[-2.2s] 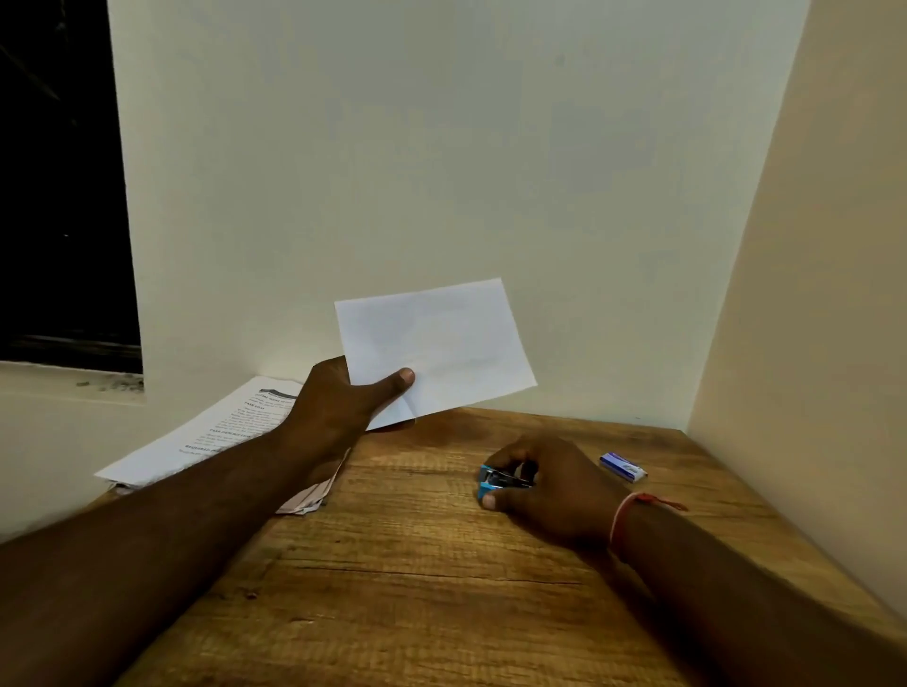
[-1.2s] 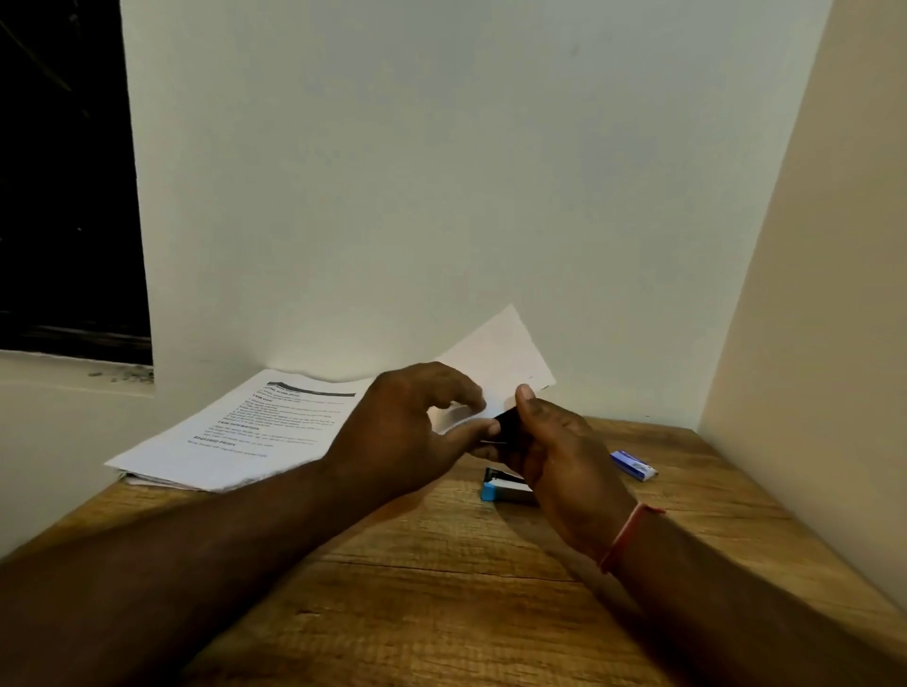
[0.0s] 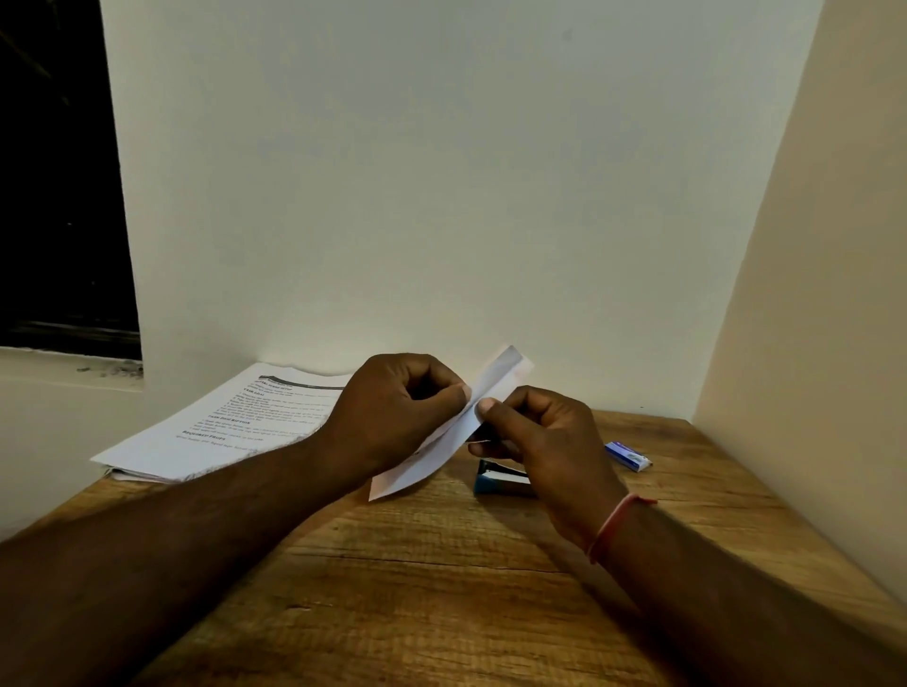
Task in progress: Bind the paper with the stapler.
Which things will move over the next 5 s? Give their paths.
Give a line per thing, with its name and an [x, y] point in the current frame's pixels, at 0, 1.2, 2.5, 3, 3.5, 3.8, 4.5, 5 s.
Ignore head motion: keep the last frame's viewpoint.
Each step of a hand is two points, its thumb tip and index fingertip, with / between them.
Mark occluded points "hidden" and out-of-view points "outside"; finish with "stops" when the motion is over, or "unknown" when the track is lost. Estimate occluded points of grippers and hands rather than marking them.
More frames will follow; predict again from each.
folded white paper: [461, 422] [463, 414] [473, 415] [472, 421] [473, 424] [470, 390] [492, 385] [457, 381]
left hand: [457, 387]/[460, 399] [485, 436]/[479, 397] [456, 416]/[460, 356] [453, 431]/[461, 370] [452, 432]/[462, 373] [441, 389]/[438, 379] [445, 366]/[372, 334] [435, 394]/[431, 374]
right hand: [488, 405]/[484, 423] [510, 393]/[486, 411] [516, 377]/[507, 395] [487, 413]/[533, 339] [505, 386]/[518, 348] [558, 351]/[576, 343] [536, 390]/[535, 371] [524, 397]/[523, 380]

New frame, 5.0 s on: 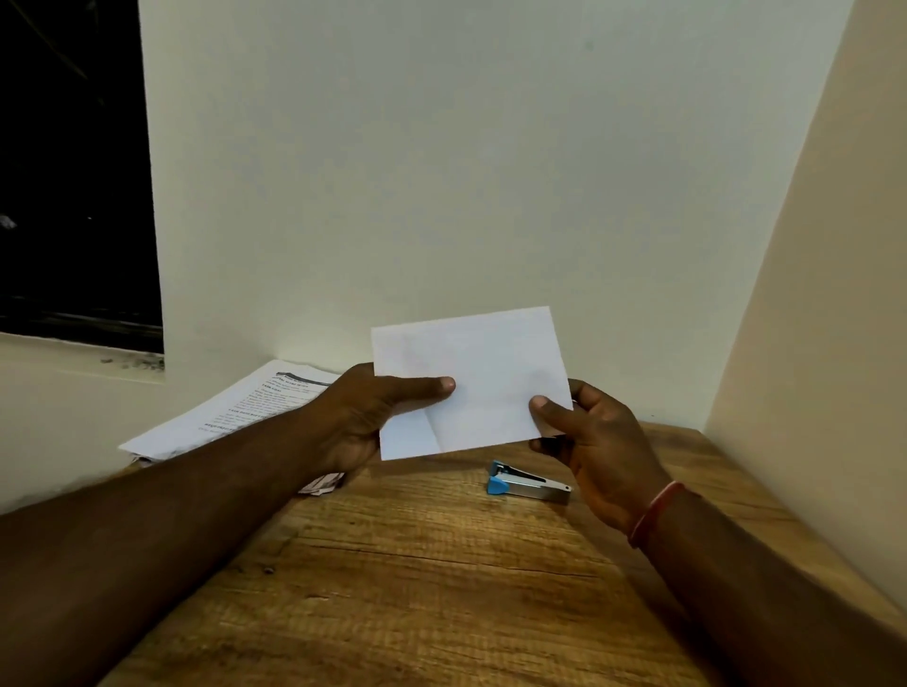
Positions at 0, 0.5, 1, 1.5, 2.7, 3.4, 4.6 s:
folded white paper: [472, 382] [489, 391] [456, 344] [488, 340] [510, 348] [503, 336] [513, 333]
small blue and silver stapler: [527, 483] [527, 483] [527, 483] [503, 440] [507, 425] [490, 438] [486, 440]
left hand: [451, 395]/[447, 374] [450, 403]/[442, 377] [424, 373]/[413, 363] [444, 365]/[431, 364] [466, 376]/[450, 372] [462, 370]/[450, 364] [470, 372]/[454, 360]
right hand: [539, 400]/[538, 383] [536, 405]/[533, 392] [502, 467]/[514, 440] [501, 428]/[495, 417] [502, 411]/[494, 421] [487, 429]/[474, 429] [479, 427]/[481, 435]

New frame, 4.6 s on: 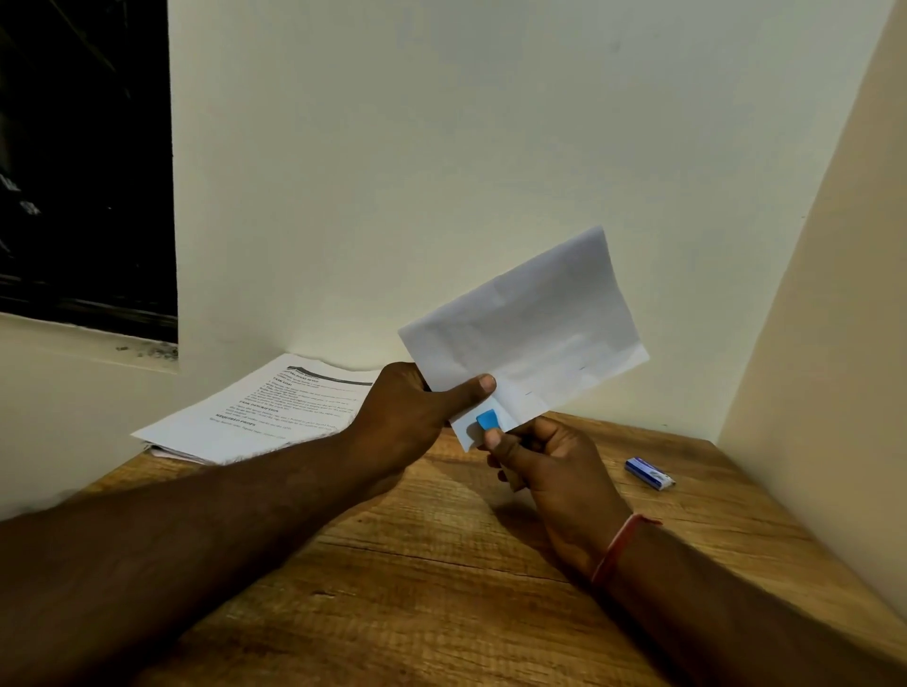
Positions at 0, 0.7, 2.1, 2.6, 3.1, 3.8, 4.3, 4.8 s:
folded white paper: [527, 336] [496, 334] [504, 414] [506, 420] [500, 426] [492, 457] [489, 414] [512, 399]
small blue and silver stapler: [499, 443] [525, 463] [523, 484] stops
left hand: [483, 374]/[467, 361] [454, 362]/[447, 362] [467, 375]/[463, 354] [455, 361]/[454, 365] [453, 357]/[450, 373] [472, 393]/[460, 405] [463, 369]/[455, 373] [494, 363]/[488, 388]
right hand: [490, 429]/[492, 438] [502, 472]/[509, 457] [565, 382]/[574, 371] [560, 392]/[573, 374] [556, 398]/[567, 377] [533, 413]/[547, 387] [527, 414]/[545, 378] [532, 410]/[542, 378]

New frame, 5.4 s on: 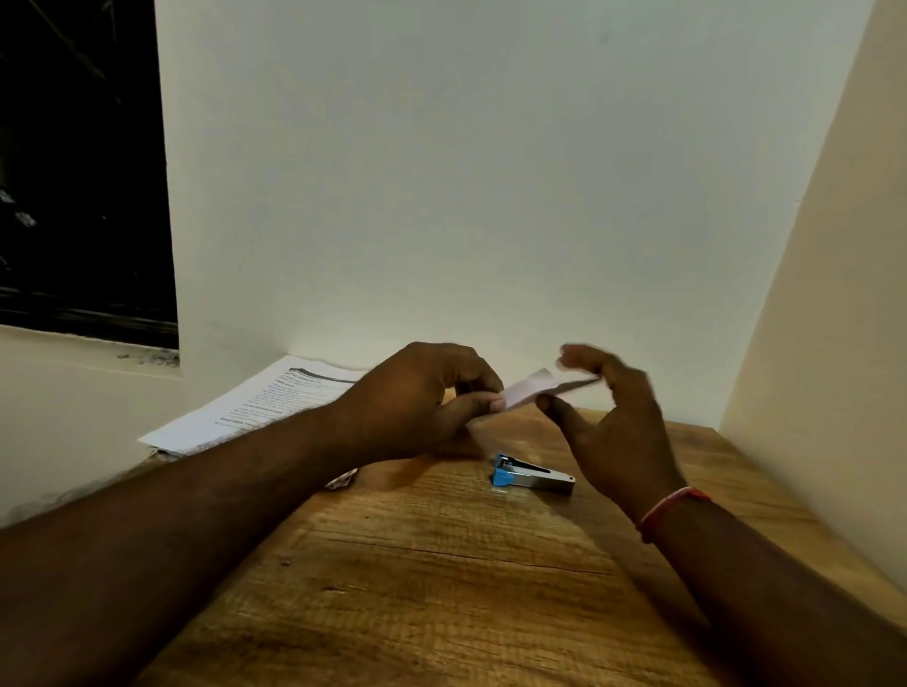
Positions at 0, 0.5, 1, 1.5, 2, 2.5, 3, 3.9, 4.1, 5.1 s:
folded white paper: [522, 391] [514, 387] [495, 400] [499, 413] [501, 403] [512, 403] [521, 379] [539, 384] [538, 377] [532, 375]
left hand: [494, 401]/[496, 402] [499, 400]/[498, 404] [500, 384]/[501, 396] [506, 385]/[509, 401] [501, 403]/[502, 411] [507, 404]/[501, 405] [503, 402]/[500, 405] [508, 415]/[507, 417] [501, 407]/[501, 415] [504, 398]/[495, 404]
right hand: [543, 402]/[565, 354] [498, 399]/[490, 425] [521, 390]/[508, 414] [540, 383]/[519, 413] [511, 396]/[506, 427] [541, 386]/[529, 410] [515, 406]/[510, 436] [525, 409]/[508, 427] [529, 405]/[512, 424] [517, 399]/[504, 417]

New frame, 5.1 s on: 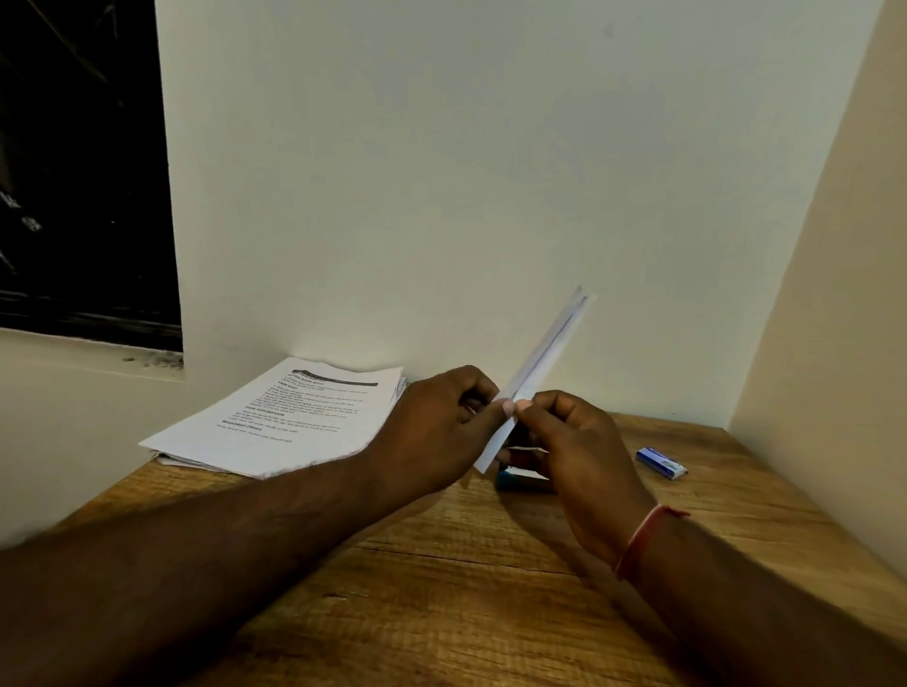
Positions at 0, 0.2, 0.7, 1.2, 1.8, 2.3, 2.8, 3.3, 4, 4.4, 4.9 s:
folded white paper: [534, 375] [524, 385] [523, 379] [525, 382] [524, 384] [527, 370] [520, 369] [537, 385] [492, 426] [504, 428] [490, 404]
left hand: [507, 399]/[497, 405] [500, 390]/[502, 403] [500, 382]/[501, 395] [501, 387]/[500, 400] [501, 388]/[500, 401] [499, 394]/[496, 404] [496, 385]/[493, 403] [517, 445]/[513, 400] [463, 373]/[457, 363] [444, 362]/[452, 376] [431, 357]/[429, 359]
right hand: [520, 399]/[507, 418] [515, 406]/[506, 427] [525, 399]/[518, 422] [518, 404]/[511, 422] [523, 403]/[522, 426] [505, 406]/[502, 431] [511, 412]/[509, 435] [536, 392]/[516, 408] [559, 385]/[560, 384] [585, 373]/[570, 384] [558, 402]/[560, 383]

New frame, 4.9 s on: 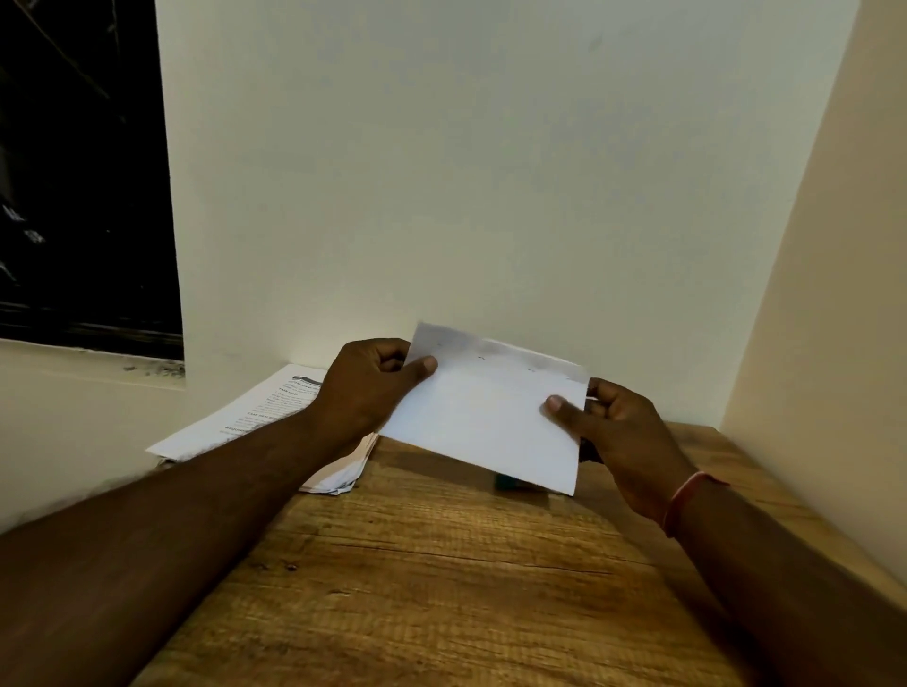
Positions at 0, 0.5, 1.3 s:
folded white paper: [488, 407] [504, 387] [367, 419]
left hand: [429, 360]/[428, 363] [437, 389]/[438, 374] [323, 457]/[325, 438]
right hand: [554, 403]/[556, 385] [567, 405]/[570, 384] [519, 487]/[519, 469]

